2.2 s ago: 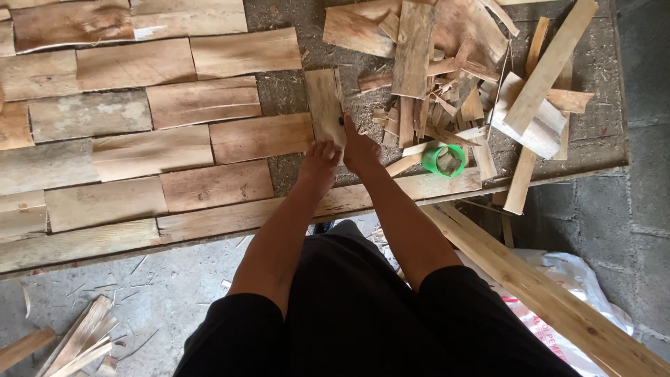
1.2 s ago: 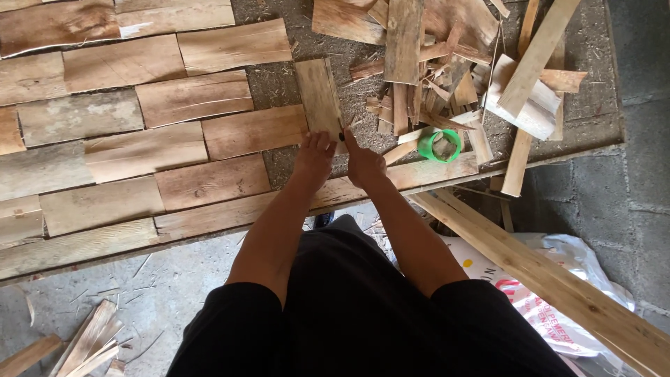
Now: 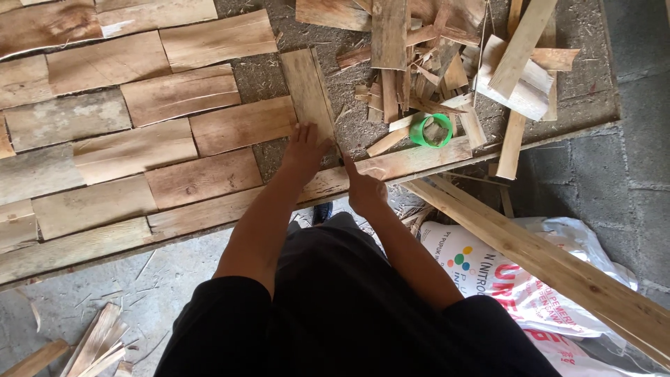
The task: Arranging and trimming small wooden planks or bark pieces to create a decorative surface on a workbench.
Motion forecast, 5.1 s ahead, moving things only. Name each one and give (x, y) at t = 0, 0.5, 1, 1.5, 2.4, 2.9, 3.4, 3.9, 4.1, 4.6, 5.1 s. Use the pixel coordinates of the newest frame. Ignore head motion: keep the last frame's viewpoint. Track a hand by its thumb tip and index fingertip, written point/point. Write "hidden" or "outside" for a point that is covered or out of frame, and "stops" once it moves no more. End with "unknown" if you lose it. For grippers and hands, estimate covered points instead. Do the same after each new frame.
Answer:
pale greyish veneer plank: (308, 94) (308, 94) (308, 94) (308, 94) (308, 94) (308, 94) (308, 94) (308, 94) (308, 94) (320, 96) (332, 120)
red utility knife: (343, 160) (343, 127) (363, 114) (338, 119) (338, 138) (341, 152) (368, 114) (373, 127) stops
thin veneer sliver: (323, 86) (323, 86) (339, 80) stops
left hand: (315, 159)/(330, 139) (320, 157)/(330, 139) (317, 156)/(321, 132) (319, 156)/(328, 136) (319, 156)/(328, 135) (320, 162)/(328, 135) (319, 155)/(327, 137) (264, 216)/(266, 209) (253, 232)/(251, 223) (253, 245)/(247, 234) (277, 225)/(261, 203)
right hand: (357, 190)/(349, 151) (355, 154)/(351, 117) (370, 141)/(370, 101) (341, 140)/(344, 108) (343, 158)/(346, 126) (348, 172)/(348, 142) (365, 140)/(369, 110) (340, 139)/(362, 115) (319, 150)/(347, 123) (336, 135)/(347, 134) (386, 110)/(387, 109)

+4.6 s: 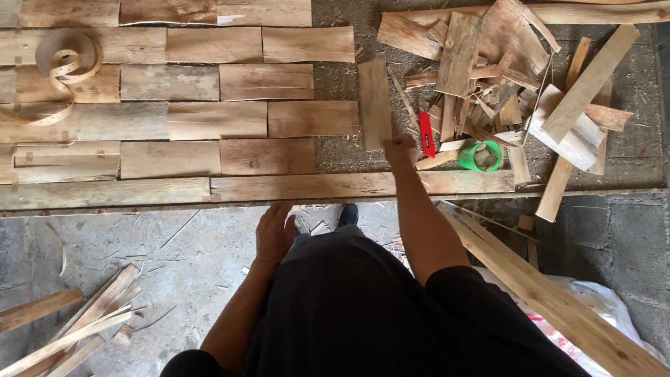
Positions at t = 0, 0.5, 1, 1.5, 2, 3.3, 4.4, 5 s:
pale greyish veneer plank: (375, 105) (384, 125) (364, 153) (361, 154) stops
mottled grey-brown veneer plank: (459, 54) (459, 54) (459, 54) (459, 54) (459, 54) (459, 54) (428, 37) (294, 72)
left hand: (293, 217)/(290, 205) (316, 206)/(308, 182) (326, 201)/(316, 171) (326, 198)/(317, 169) (324, 198)/(317, 170) (304, 217)/(309, 203) (355, 148)/(354, 137) (309, 124)/(309, 115)
right hand: (382, 142)/(392, 143) (437, 123)/(438, 122) (405, 138)/(406, 136) (402, 141)/(402, 139) (405, 143)/(406, 137) (421, 153)/(427, 143) (432, 102)/(436, 91) (374, 123)/(372, 99)

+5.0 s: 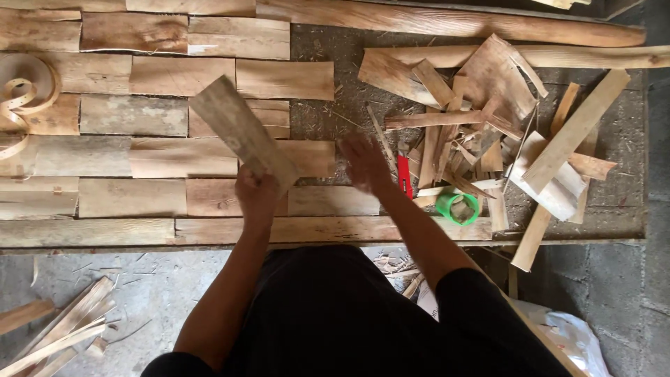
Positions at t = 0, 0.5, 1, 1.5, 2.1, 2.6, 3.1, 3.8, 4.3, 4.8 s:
mottled grey-brown veneer plank: (244, 134) (214, 144) (218, 135) (210, 131) (221, 134) (224, 133) (227, 132) (237, 131) (239, 133) (248, 124)
long pale veneer strip: (555, 57) (555, 57) (555, 57) (555, 57) (533, 44) (530, 45) (538, 49) (535, 32) outside (525, 57)
left hand: (268, 178)/(267, 169) (245, 182)/(243, 178) (247, 174)/(245, 172) (238, 174)/(235, 175) (246, 176)/(242, 176) (249, 175)/(247, 176) (252, 175)/(250, 173) (257, 176)/(255, 176) (259, 175)/(256, 174) (266, 168)/(263, 163)
right hand: (343, 166)/(341, 141) (373, 123)/(384, 97) (366, 96)/(372, 58) (367, 86)/(359, 38) (369, 81)/(363, 34) (384, 53)/(375, 38) (406, 59)/(397, 38) (406, 54)/(397, 39) (384, 20)/outside (376, 39)/outside

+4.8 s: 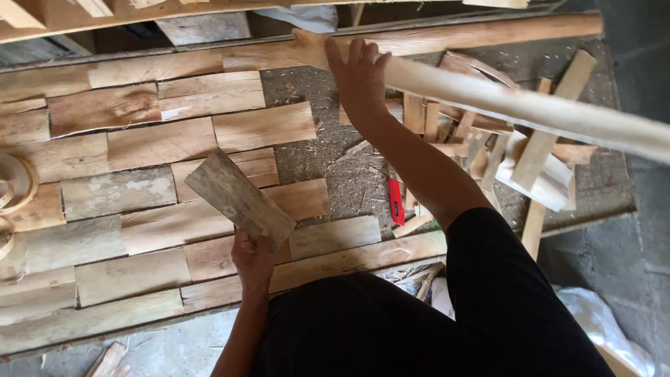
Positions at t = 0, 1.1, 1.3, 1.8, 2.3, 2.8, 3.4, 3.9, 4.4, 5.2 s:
mottled grey-brown veneer plank: (240, 198) (256, 224) (256, 226) (259, 211) (227, 224) (206, 260) (217, 250) (243, 243) (232, 266) (225, 256)
long pale veneer strip: (513, 104) (654, 164) (643, 183) stops
green plastic cup: (442, 221) (442, 221) (442, 221) (442, 213) (412, 176) (322, 87) (330, 74) stops
narrow reddish veneer offcut: (430, 140) (430, 140) (430, 140) (430, 140) (430, 140) (430, 140) (430, 140) (469, 146) (476, 147) (460, 144)
wide tan veneer offcut: (367, 108) (367, 108) (367, 108) (367, 108) (367, 108) (367, 108) (367, 108) (384, 103) (390, 95) (382, 96)
left hand: (265, 230)/(261, 224) (289, 255)/(284, 254) (290, 255)/(284, 251) (289, 239)/(284, 238) (264, 251)/(258, 245) (244, 280)/(239, 279) (253, 272)/(248, 269) (277, 268)/(271, 262) (268, 287)/(259, 281) (257, 278)/(241, 270)
right hand: (352, 79)/(330, 34) (525, 93)/(532, 58) (490, 107)/(502, 85) (442, 230)/(463, 194) (415, 193)/(426, 162) (331, 98)/(316, 62) (344, 171)/(339, 141) (409, 147)/(400, 125) (412, 132)/(420, 125) (373, 152)/(370, 148)

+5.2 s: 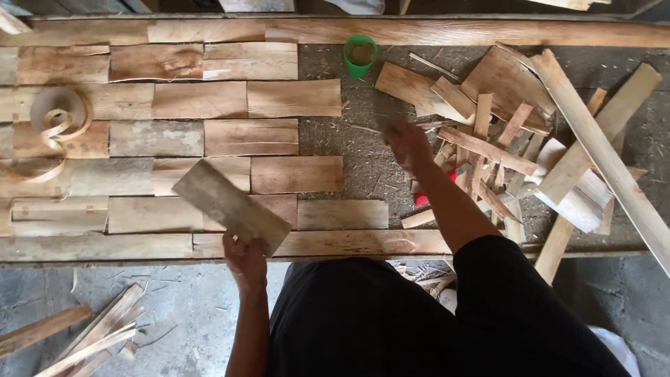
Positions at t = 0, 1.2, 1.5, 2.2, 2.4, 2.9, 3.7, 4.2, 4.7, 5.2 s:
red utility knife: (429, 192) (429, 192) (437, 182) (455, 190) (441, 184) (392, 128) (381, 117) (382, 115) (383, 137) (394, 155)
mottled grey-brown veneer plank: (231, 207) (355, 151) (366, 144) (365, 145) (365, 145) (365, 145) (365, 145) (365, 145) (365, 145) (365, 140)
left hand: (257, 235)/(243, 225) (342, 180)/(344, 164) (356, 168)/(358, 153) (356, 177)/(355, 156) (362, 183)/(369, 161) (364, 189)/(372, 160) (363, 185)/(372, 157) stops
right hand: (392, 140)/(389, 136) (437, 136)/(443, 130) (436, 161)/(467, 154) (453, 179)/(453, 175) (442, 177)/(445, 168) (387, 140)/(390, 119) (383, 136)/(386, 113) (385, 138)/(384, 111) (384, 161)/(385, 135) (396, 170)/(395, 152)

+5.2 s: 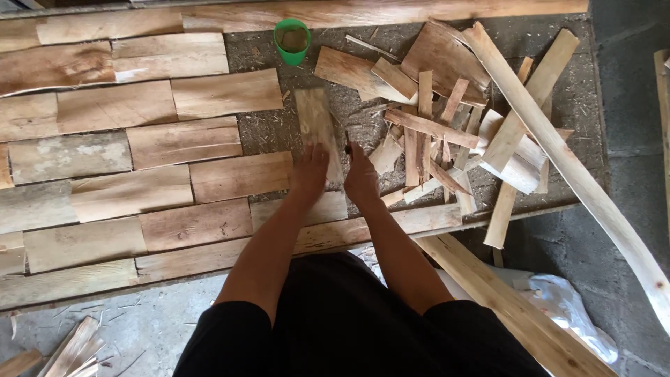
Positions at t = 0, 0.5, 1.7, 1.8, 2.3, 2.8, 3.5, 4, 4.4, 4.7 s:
red utility knife: (349, 151) (339, 141) (339, 181) (339, 186) (355, 191) (384, 152) (395, 148) stops
mottled grey-brown veneer plank: (318, 134) (316, 127) (316, 127) (316, 127) (316, 127) (316, 127) (316, 127) (323, 122) (331, 122) (295, 159)
left hand: (322, 179)/(325, 151) (316, 180)/(326, 156) (320, 179)/(327, 160) (321, 179)/(327, 160) (316, 182)/(326, 161) (304, 224)/(305, 208) (270, 239)/(258, 218) (263, 231)/(248, 209) (269, 188)/(249, 167) (251, 138)/(249, 130)
right hand: (354, 162)/(351, 143) (342, 153)/(341, 131) (345, 198)/(343, 172) (345, 205)/(344, 180) (358, 199)/(357, 180) (381, 165)/(387, 128) (312, 173)/(340, 132) (330, 165)/(365, 124) (349, 165)/(375, 133) (338, 201)/(343, 145)

